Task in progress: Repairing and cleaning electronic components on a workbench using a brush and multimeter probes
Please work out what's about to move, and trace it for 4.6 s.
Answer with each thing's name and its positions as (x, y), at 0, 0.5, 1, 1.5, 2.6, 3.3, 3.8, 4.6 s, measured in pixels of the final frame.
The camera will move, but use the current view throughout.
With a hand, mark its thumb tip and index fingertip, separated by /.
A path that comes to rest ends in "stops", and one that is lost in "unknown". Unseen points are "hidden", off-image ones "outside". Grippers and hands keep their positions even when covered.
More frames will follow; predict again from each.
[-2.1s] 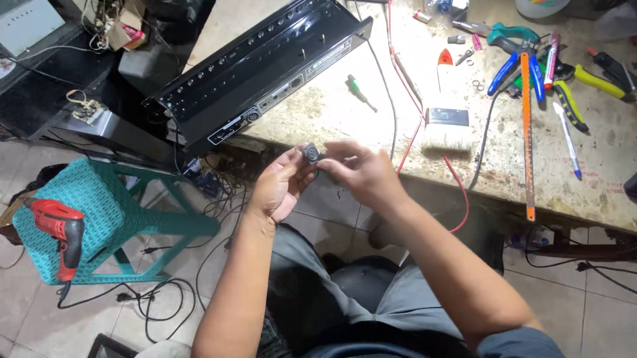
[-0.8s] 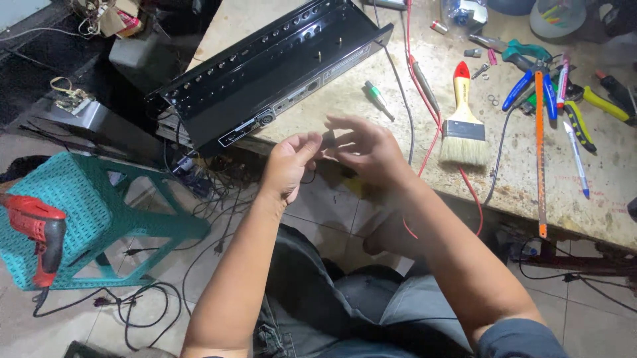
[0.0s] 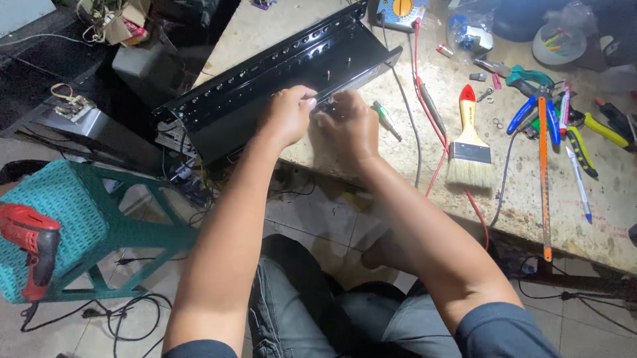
small black socket connector: (275, 136) (275, 136) (275, 136) (275, 136) (275, 136) (275, 136) (275, 141) (375, 182)
left hand: (304, 104)/(317, 98) (306, 103)/(317, 96) (312, 104)/(316, 96) (321, 110)/(315, 94) (321, 112)/(333, 101) (256, 152)/(260, 121) (261, 142)/(266, 125) (372, 192)/(381, 171)
right hand: (317, 118)/(332, 98) (317, 116)/(328, 105) (319, 115)/(324, 109) (352, 129)/(355, 121) (494, 175)/(496, 173) (332, 176)/(342, 160) (267, 151)/(275, 140) (376, 182)/(382, 164)

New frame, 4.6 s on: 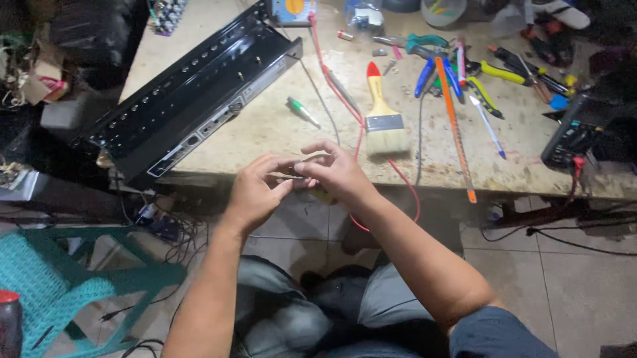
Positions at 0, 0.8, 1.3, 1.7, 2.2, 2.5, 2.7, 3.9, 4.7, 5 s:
small black socket connector: (297, 170) (296, 161) (299, 158) (299, 156) (287, 160) (295, 156) stops
orange hacksaw blade: (455, 129) (454, 131) (452, 127) (410, 125) (337, 159) (339, 165) (342, 165) (321, 182) stops
left hand: (296, 180)/(299, 159) (301, 170)/(296, 159) (303, 167)/(298, 152) (304, 163)/(299, 152) (291, 165)/(286, 152) (296, 162)/(294, 149) (295, 164)/(296, 148) (299, 162)/(300, 151) stops
right hand: (298, 170)/(305, 152) (471, 170)/(477, 166) (464, 184)/(471, 167) (430, 193)/(427, 189) (370, 198)/(363, 187) (354, 210)/(350, 203) (355, 198)/(351, 188) (330, 204)/(325, 183) stops

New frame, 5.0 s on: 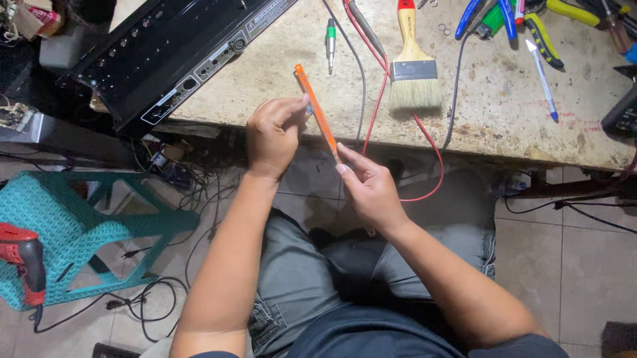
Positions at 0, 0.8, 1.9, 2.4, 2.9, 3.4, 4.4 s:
right hand: (338, 166)/(334, 142) (331, 153)/(330, 134) (337, 166)/(336, 146) (333, 158)/(332, 139) (339, 165)/(339, 147) (338, 173)/(337, 153) (332, 162)/(332, 144)

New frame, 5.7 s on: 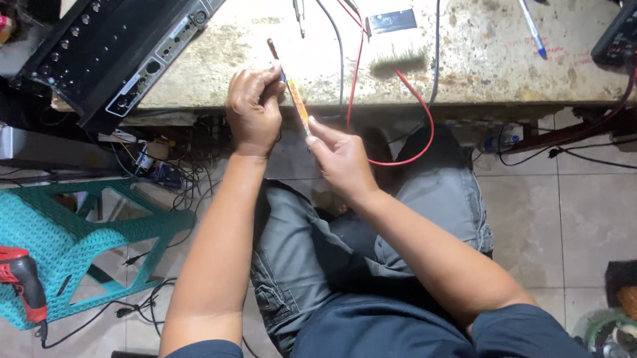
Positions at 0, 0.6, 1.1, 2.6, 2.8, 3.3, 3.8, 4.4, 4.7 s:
small black socket connector: (282, 78) (282, 76) (280, 76) (291, 114) (240, 110) hidden hidden (99, 177) (147, 153)
orange hacksaw blade: (303, 117) (308, 119) (308, 116) (434, 57) (497, 23) (489, 26) stops
paintbrush with red-tipped wooden handle: (390, 17) (390, 17) (390, 17) (390, 17) (390, 17) (390, 17) outside (236, 118) (278, 90)
left hand: (284, 80)/(280, 71) (284, 82)/(279, 70) (283, 81)/(279, 69) (292, 128)/(309, 129) (249, 126)/(262, 122) (222, 114)/(224, 107) (231, 130)/(232, 120) (98, 178)/(94, 171) (150, 158)/(141, 148)
right hand: (307, 138)/(308, 117) (314, 140)/(312, 115) (319, 140)/(312, 118) (442, 84)/(430, 63) (500, 44)/(499, 32) (347, 93)/(351, 67) outside (233, 126)/(211, 102) (267, 137)/(270, 103)

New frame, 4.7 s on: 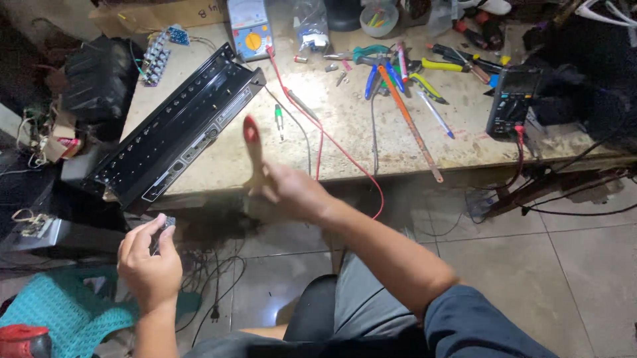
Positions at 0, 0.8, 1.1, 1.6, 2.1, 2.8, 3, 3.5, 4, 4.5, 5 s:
small black socket connector: (166, 223) (264, 158) (266, 163) (263, 162) (261, 162) (262, 162) (262, 162) (262, 163) stops
paintbrush with red-tipped wooden handle: (259, 174) (353, 133) stops
white craft knife with blue end: (436, 114) (427, 98) (395, 99) (279, 168) (268, 166) (267, 167) (269, 167) (266, 168) (265, 168) (271, 171) (287, 160)
left hand: (167, 227)/(163, 219) (265, 163)/(264, 155) (267, 167)/(265, 159) (266, 165)/(261, 157) (266, 164)/(260, 157) (264, 165)/(259, 157) (264, 165)/(261, 157) (262, 163)/(261, 158) (263, 164)/(260, 158) (266, 166)/(261, 161) (264, 169)/(262, 162)
right hand: (249, 205)/(253, 183) (436, 110)/(434, 114) (405, 106)/(405, 106) (289, 179)/(284, 171) (283, 175)/(279, 174) (282, 176)/(279, 171) (282, 176)/(282, 176) (281, 176)/(283, 179) (279, 175)/(280, 173) (285, 179)/(279, 173) (297, 168)/(294, 160)

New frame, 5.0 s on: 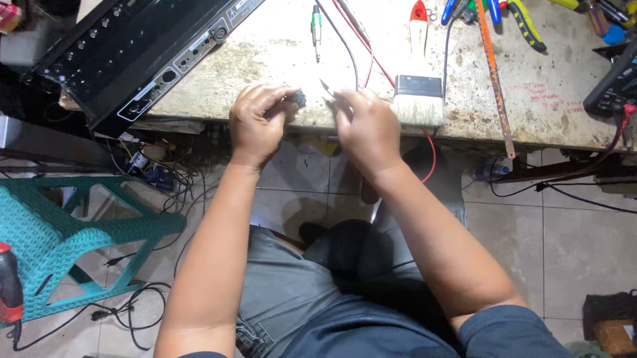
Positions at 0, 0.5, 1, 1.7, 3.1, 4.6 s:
small black socket connector: (298, 98) (309, 108) (310, 104) (291, 90) (292, 79) (286, 89)
white craft knife with blue end: (333, 97) (317, 116) (319, 115) (327, 106) (308, 92) (340, 79)
left hand: (294, 102)/(295, 93) (297, 115)/(311, 119) (294, 112)/(313, 116) (295, 96)/(282, 69) (291, 78)/(292, 75) (287, 100)/(279, 83)
right hand: (339, 109)/(335, 96) (326, 133)/(317, 117) (328, 134)/(321, 116) (336, 127)/(328, 108) (319, 111)/(311, 94) (343, 90)/(345, 90)

